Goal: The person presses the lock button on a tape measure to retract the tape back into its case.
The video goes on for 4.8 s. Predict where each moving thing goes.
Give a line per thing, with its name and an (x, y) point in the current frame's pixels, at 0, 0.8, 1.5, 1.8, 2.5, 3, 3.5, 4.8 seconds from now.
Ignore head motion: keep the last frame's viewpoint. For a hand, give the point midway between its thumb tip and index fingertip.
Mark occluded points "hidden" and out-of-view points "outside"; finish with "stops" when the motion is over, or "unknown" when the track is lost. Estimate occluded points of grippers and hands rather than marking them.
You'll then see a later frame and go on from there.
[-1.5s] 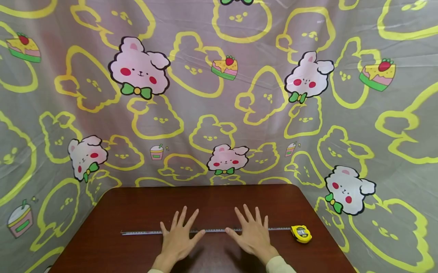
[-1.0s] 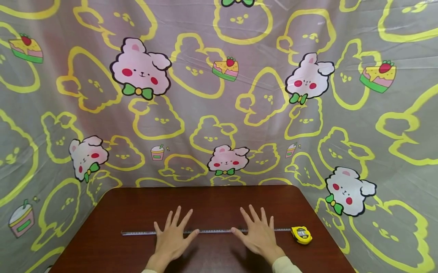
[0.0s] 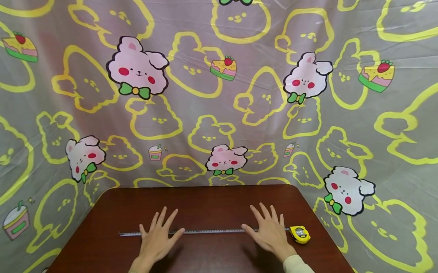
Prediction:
left hand: (180, 219) (167, 218) (152, 220) (144, 222) (131, 225) (127, 227) (127, 230) (120, 229)

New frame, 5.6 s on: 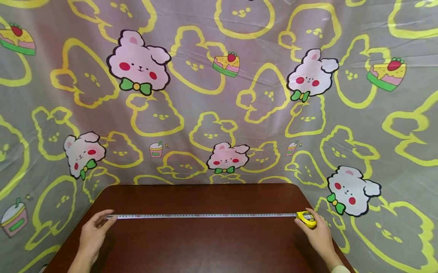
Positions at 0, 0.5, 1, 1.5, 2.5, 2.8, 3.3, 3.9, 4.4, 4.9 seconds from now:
yellow tape measure: (307, 219) (309, 214) (309, 213) (307, 214) (304, 215) (303, 215) (298, 214) (294, 215) (290, 215) (286, 215)
left hand: (114, 214) (110, 208) (109, 208) (108, 210) (113, 212) (115, 213) (116, 213) (118, 213) (122, 213) (127, 212)
right hand: (302, 215) (304, 211) (303, 209) (302, 211) (299, 211) (297, 211) (292, 211) (288, 212) (284, 213) (279, 212)

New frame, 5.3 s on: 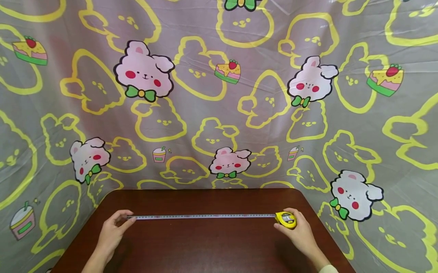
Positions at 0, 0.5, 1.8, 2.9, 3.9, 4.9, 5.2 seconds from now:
yellow tape measure: (286, 219) (282, 220) (270, 221) (262, 221) (258, 220) (252, 221) (250, 221)
left hand: (133, 215) (138, 216) (144, 217) (152, 217) (159, 216) (166, 216) (168, 216)
right hand: (280, 218) (275, 219) (264, 220) (255, 220) (251, 219) (246, 221) (244, 220)

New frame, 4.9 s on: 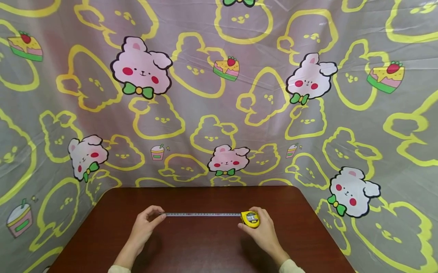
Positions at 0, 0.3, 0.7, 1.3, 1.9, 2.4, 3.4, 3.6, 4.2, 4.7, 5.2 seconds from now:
yellow tape measure: (250, 218) (249, 218) (246, 218) (241, 219) (237, 219) (235, 219) (228, 219) (227, 218) (225, 217) (223, 217) (221, 219)
left hand: (165, 214) (167, 214) (170, 214) (177, 215) (182, 214) (184, 215) (198, 215) (200, 214) (210, 212) (214, 211) (214, 213)
right hand: (244, 218) (242, 218) (239, 218) (234, 218) (230, 219) (227, 218) (221, 219) (220, 218) (218, 216) (216, 216) (214, 219)

